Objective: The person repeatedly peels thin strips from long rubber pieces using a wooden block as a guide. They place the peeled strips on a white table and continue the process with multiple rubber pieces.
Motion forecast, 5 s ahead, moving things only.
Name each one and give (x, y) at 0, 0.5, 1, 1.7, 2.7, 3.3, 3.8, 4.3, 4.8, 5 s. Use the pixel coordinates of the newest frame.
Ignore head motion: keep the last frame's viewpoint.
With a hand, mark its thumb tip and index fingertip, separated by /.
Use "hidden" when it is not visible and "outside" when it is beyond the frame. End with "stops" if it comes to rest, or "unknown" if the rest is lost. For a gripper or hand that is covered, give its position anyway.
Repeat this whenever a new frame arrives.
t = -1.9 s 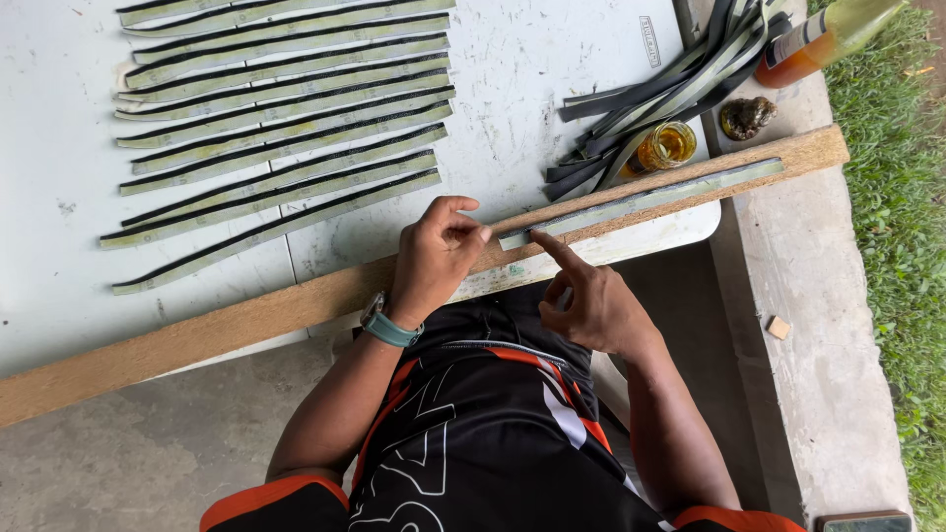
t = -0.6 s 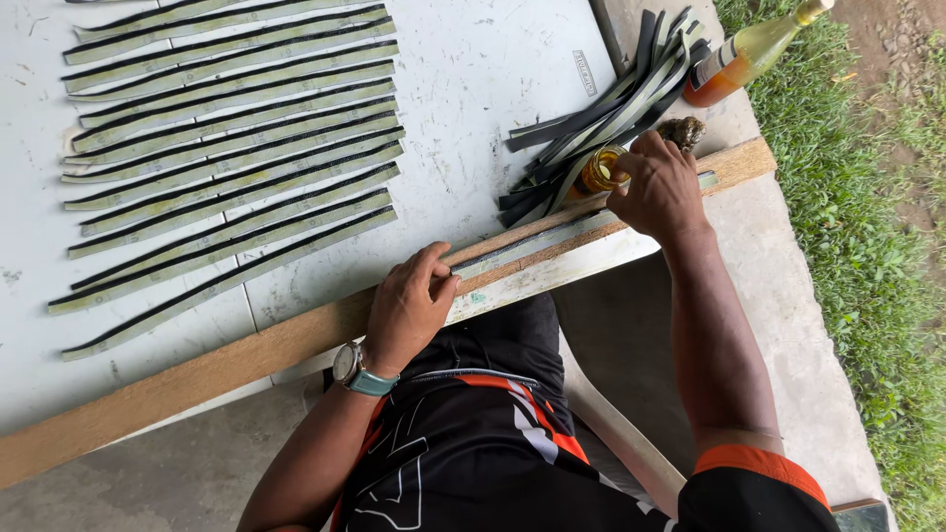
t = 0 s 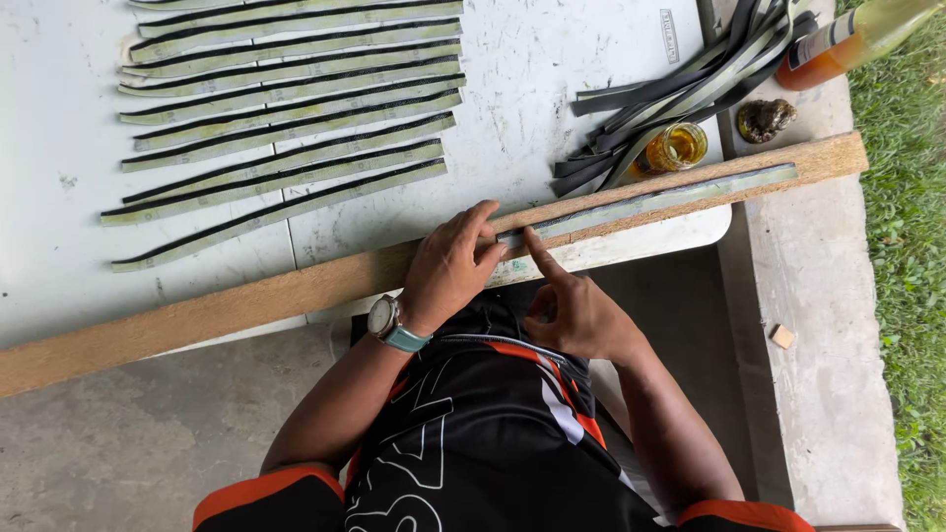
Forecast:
pale green and black rubber strip: (647, 202) (652, 205) (650, 195) (649, 205) (626, 68) outside outside outside outside outside
left hand: (506, 248)/(494, 202) (501, 247)/(491, 213) (503, 248)/(497, 237) (498, 243)/(494, 231) (413, 86)/(394, 37) outside outside outside outside outside
right hand: (529, 323)/(533, 224) (532, 332)/(517, 268) (583, 269)/(573, 216) (781, 183)/(834, 159) (802, 64)/(843, 35) outside outside outside outside outside

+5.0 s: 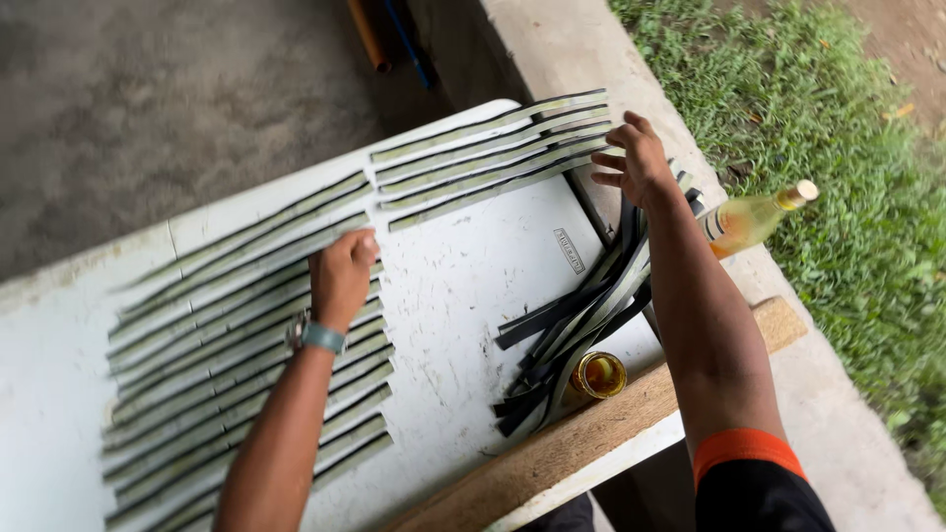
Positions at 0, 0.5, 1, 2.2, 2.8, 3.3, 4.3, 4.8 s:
pale green and black rubber strip: hidden hidden hidden (608, 289) (908, 396) (665, 489) outside (623, 476)
pale green rubber strip with black back: hidden hidden hidden (464, 288) (449, 340) (459, 398) stops
bundle of black and green rubber strips: (594, 307) (594, 307) (602, 282) (594, 346) (602, 312) (596, 291) stops
left hand: (370, 235)/(369, 233) (408, 308)/(398, 296) (411, 333)/(405, 319) (558, 327)/(535, 321) (524, 431)/(522, 341) (581, 523)/(589, 500) outside outside/(486, 512)
right hand: (617, 126)/(626, 108) (623, 211)/(652, 151) (613, 224)/(642, 153) (633, 290)/(673, 174) outside (787, 483)/(843, 381) outside/(603, 459) (792, 416)/(790, 358)

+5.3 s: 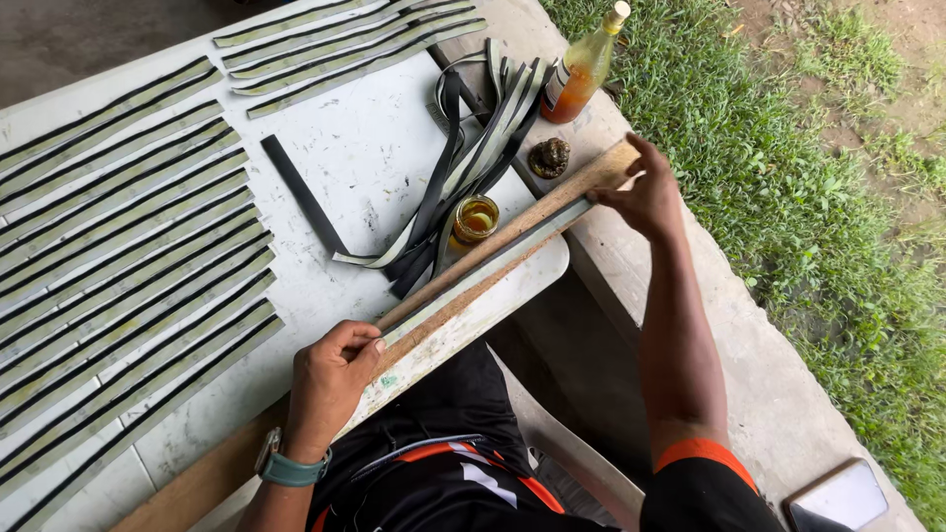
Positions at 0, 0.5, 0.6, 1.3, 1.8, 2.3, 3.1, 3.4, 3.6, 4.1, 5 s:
left hand: (383, 345)/(379, 335) (384, 341)/(381, 335) (385, 342)/(381, 335) (386, 348)/(382, 342) (390, 356)/(389, 352) (387, 355)/(386, 352) (384, 359)/(383, 355) (383, 361)/(381, 356) (380, 355)/(383, 349) (385, 345)/(381, 343) (379, 342)/(366, 328)
right hand: (594, 198)/(634, 136) (519, 234)/(479, 223) (515, 235)/(484, 223) (612, 253)/(594, 173) (605, 254)/(601, 188) (582, 272)/(572, 204) (554, 279)/(545, 214) (540, 300)/(520, 248) (520, 255)/(495, 213) (518, 252)/(480, 227) (492, 347)/(500, 255)

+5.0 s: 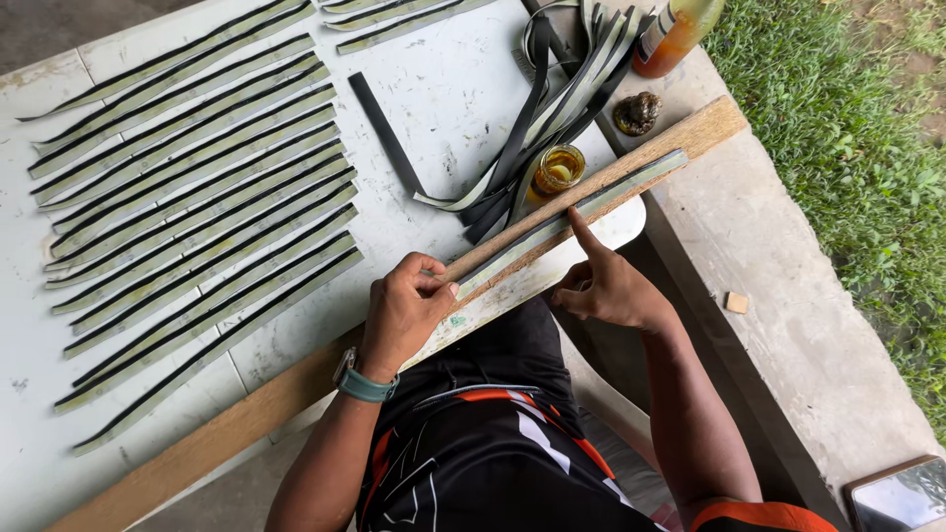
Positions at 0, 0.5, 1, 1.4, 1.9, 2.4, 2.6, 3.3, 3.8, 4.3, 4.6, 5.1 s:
left hand: (453, 285)/(440, 271) (452, 286)/(439, 271) (450, 284)/(446, 282) (450, 291)/(438, 281) (447, 289)/(437, 279) (445, 290)/(433, 276) (448, 286)/(432, 270) (434, 288)/(416, 267) (460, 306)/(438, 282) (455, 301)/(442, 280) stops
right hand: (564, 301)/(579, 210) (544, 309)/(521, 242) (582, 191)/(572, 169) (588, 198)/(571, 166) (585, 212)/(551, 175) (612, 255)/(566, 201) (572, 343)/(538, 228) (501, 348)/(467, 267) (510, 354)/(481, 281) (531, 299)/(505, 244) (543, 303)/(511, 256) (586, 198)/(587, 171)

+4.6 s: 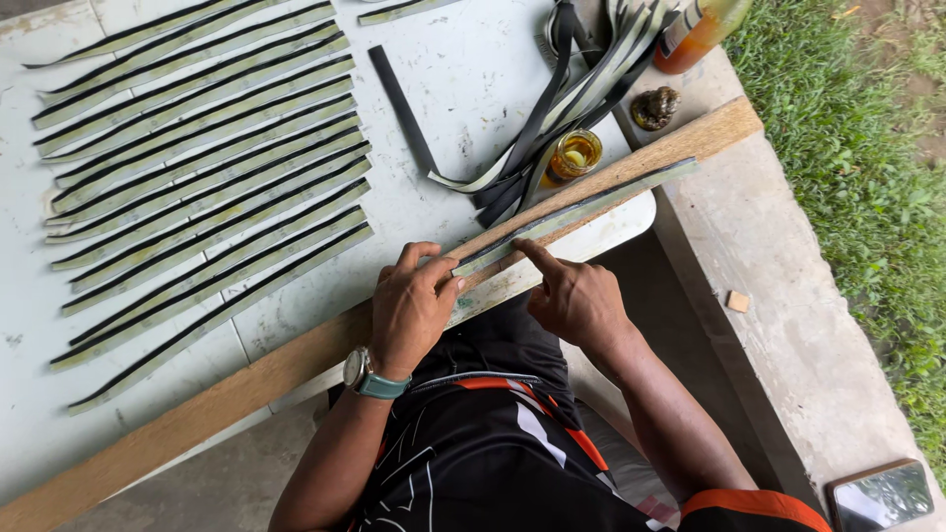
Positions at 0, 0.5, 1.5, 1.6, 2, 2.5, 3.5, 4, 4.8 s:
pale green and black rubber strip: (573, 213) (575, 214) (576, 216) (574, 220) (572, 214) (560, 222) (521, 33) outside outside
left hand: (461, 282)/(452, 263) (460, 278)/(454, 260) (456, 281)/(451, 272) (456, 281)/(451, 272) (451, 277)/(446, 268) (441, 273)/(439, 261) (365, 89)/(362, 80) (384, 36)/(381, 33) (376, 52)/(374, 47)
right hand: (551, 289)/(523, 239) (604, 188)/(609, 160) (573, 291)/(570, 208) (567, 300)/(558, 215) (549, 299)/(527, 245) (681, 186)/(749, 150) outside outside outside

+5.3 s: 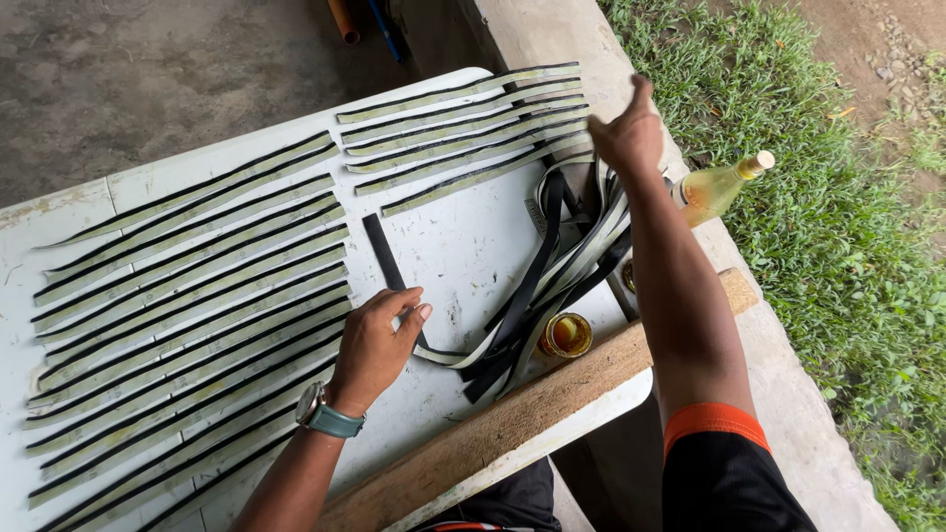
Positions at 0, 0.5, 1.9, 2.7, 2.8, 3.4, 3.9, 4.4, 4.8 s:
pale green rubber strip with black back: (423, 352) (440, 346) (472, 354) (456, 422) (460, 428) (467, 494) (439, 471) (470, 489) (422, 471)
bundle of black and green rubber strips: (569, 273) (562, 274) (594, 300) (601, 293) (605, 297) (595, 401) (612, 417) stops
pale green and black rubber strip: hidden hidden (671, 345) (756, 485) stops
left hand: (428, 308)/(419, 292) (462, 368)/(452, 323) (495, 368)/(488, 354) (485, 438)/(476, 420) (492, 441)/(479, 423) (510, 503)/(500, 468) (478, 484)/(467, 449) (505, 520)/(504, 483) (414, 464)/(419, 455)
right hand: (595, 128)/(639, 86) (584, 195)/(617, 107) (775, 296)/(890, 274) (633, 228)/(619, 172) (644, 240)/(633, 185) (611, 314)/(654, 245) (644, 287)/(652, 225) (598, 394)/(625, 280) (450, 513)/(480, 388)

